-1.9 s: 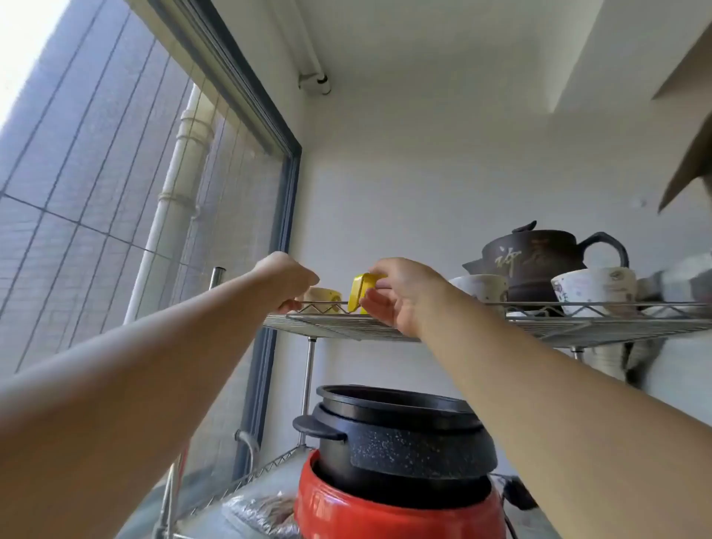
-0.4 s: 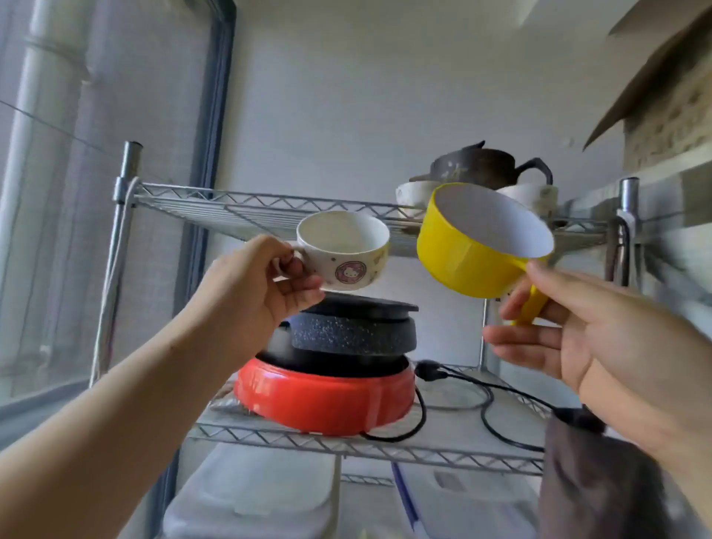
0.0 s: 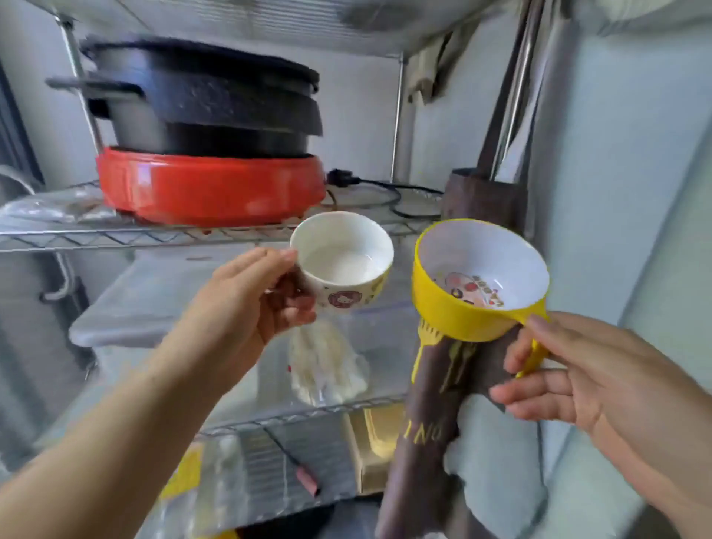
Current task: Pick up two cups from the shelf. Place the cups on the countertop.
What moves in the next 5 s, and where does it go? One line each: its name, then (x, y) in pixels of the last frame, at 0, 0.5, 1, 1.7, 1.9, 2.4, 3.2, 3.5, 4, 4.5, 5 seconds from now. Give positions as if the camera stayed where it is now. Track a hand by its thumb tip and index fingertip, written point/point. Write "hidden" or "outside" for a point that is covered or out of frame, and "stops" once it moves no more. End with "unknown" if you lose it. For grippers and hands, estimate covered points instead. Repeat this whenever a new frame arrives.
white patterned cup with handle: (342, 260) (489, 453) outside outside outside outside hidden hidden hidden hidden hidden
yellow cartoon cup: (479, 279) outside outside hidden hidden hidden hidden hidden hidden hidden hidden
left hand: (295, 248)/(292, 283) (449, 440)/(439, 458) outside outside outside outside unknown
right hand: (533, 340)/(518, 363) outside outside unknown

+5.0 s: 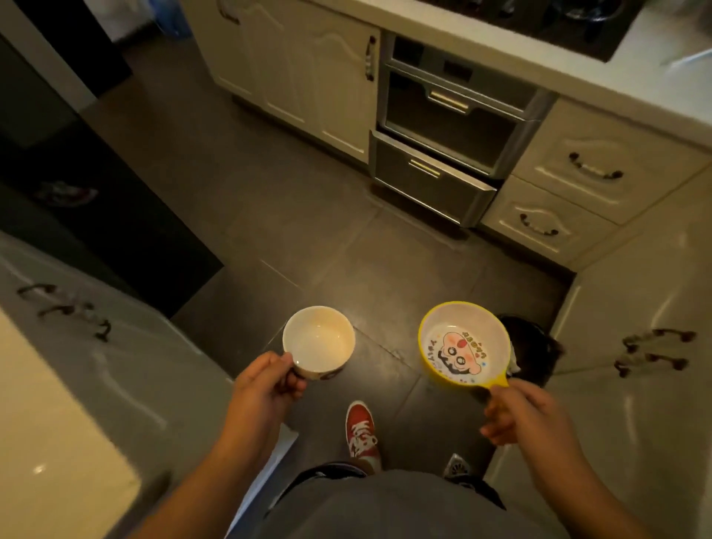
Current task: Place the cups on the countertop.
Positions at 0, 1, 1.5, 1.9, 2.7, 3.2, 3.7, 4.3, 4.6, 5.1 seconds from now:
white patterned cup with handle: (319, 342) (286, 142) (205, 96) (208, 36) outside outside outside outside outside outside
yellow cartoon cup: (464, 345) (375, 127) (295, 81) (299, 51) outside outside outside outside stops
left hand: (290, 355)/(287, 379) (268, 140)/(274, 136) (185, 92)/(188, 86) (188, 28)/(191, 19) outside outside outside outside outside outside
right hand: (490, 386)/(485, 403) (397, 125)/(403, 133) (305, 68)/(310, 77) (305, 36)/(308, 44) outside outside outside outside stops

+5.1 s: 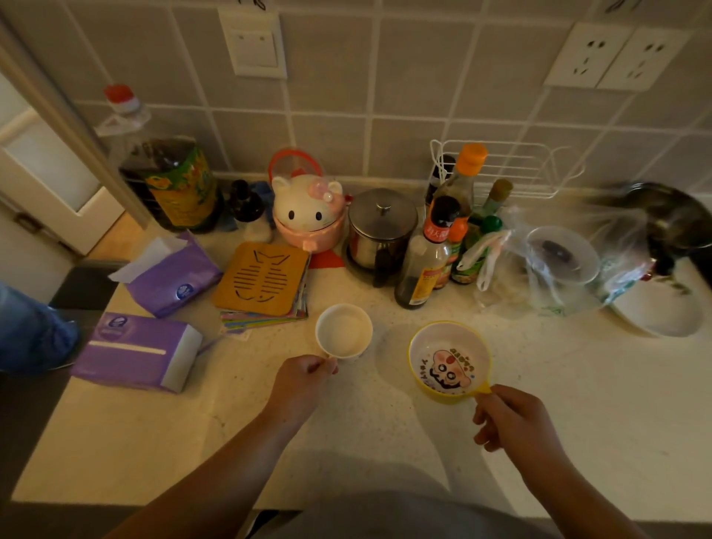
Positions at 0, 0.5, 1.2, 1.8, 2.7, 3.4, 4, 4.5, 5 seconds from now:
yellow cartoon cup: (449, 360) (439, 354) (431, 340) (429, 335) (425, 338) (425, 338) hidden hidden hidden
left hand: (335, 357)/(339, 372) (330, 380)/(319, 366) (333, 414)/(302, 361) (319, 422)/(301, 364) outside outside outside outside outside
right hand: (479, 395)/(472, 415) (465, 387)/(458, 404) (449, 375)/(442, 386) (443, 373)/(440, 373) outside outside outside outside outside

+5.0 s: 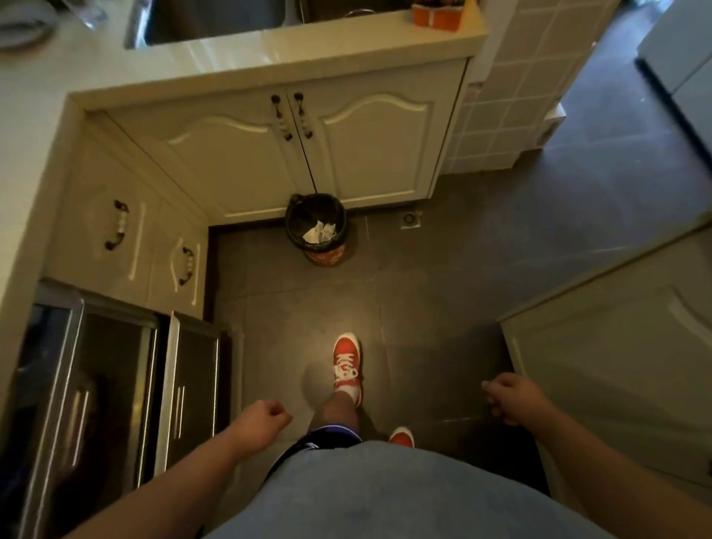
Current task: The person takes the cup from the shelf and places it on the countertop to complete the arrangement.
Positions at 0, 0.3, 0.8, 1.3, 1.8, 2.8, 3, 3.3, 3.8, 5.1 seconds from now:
left hand: (290, 415)/(288, 421) (287, 318)/(283, 327) (392, 191)/(387, 199) (411, 147)/(405, 150) (506, 109)/(499, 109) (642, 54)/(635, 58) (652, 47)/(647, 51) (706, 10)/(698, 15) outside outside
right hand: (485, 387)/(492, 401) (474, 312)/(477, 323) (506, 318)/(506, 329) (528, 209)/(527, 215) (613, 174)/(609, 181) outside outside outside outside outside

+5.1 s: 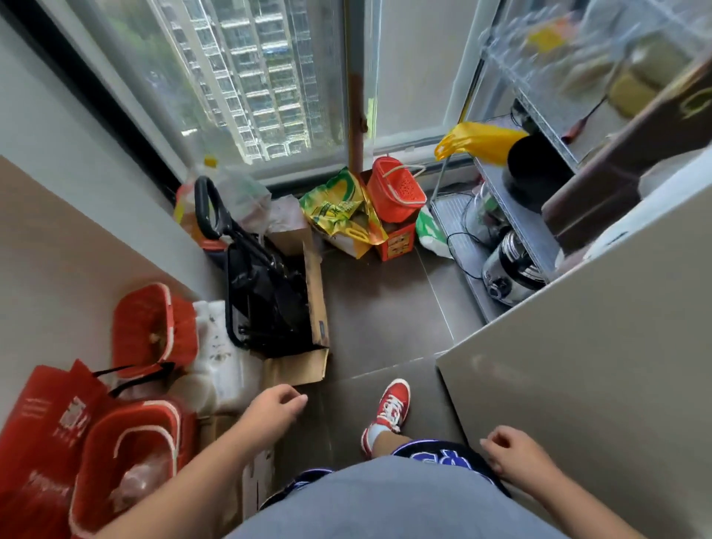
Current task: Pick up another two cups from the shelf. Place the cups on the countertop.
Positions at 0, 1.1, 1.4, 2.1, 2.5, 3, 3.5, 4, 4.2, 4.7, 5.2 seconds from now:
white cup with round purple print: hidden hidden hidden hidden hidden hidden hidden outside outside outside (672, 269)
white cup with red cartoon print: hidden hidden hidden hidden hidden hidden hidden hidden outside outside (606, 423)
left hand: (306, 397)/(305, 406) outside outside unknown
right hand: (481, 443)/(492, 457) outside outside unknown

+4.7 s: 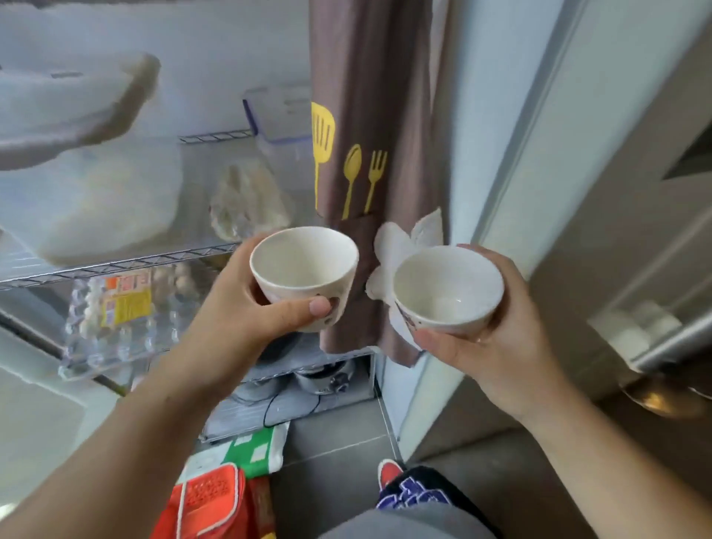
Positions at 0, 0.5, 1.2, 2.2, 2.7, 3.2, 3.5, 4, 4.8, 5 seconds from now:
white cup with round purple print: (305, 277) (629, 381) outside outside outside hidden hidden hidden hidden hidden
white cup with red cartoon print: (447, 292) outside outside outside outside hidden hidden hidden hidden hidden
left hand: (327, 306)/(304, 239) (677, 441)/(629, 351) outside outside outside unknown
right hand: (413, 342)/(451, 250) outside outside outside unknown

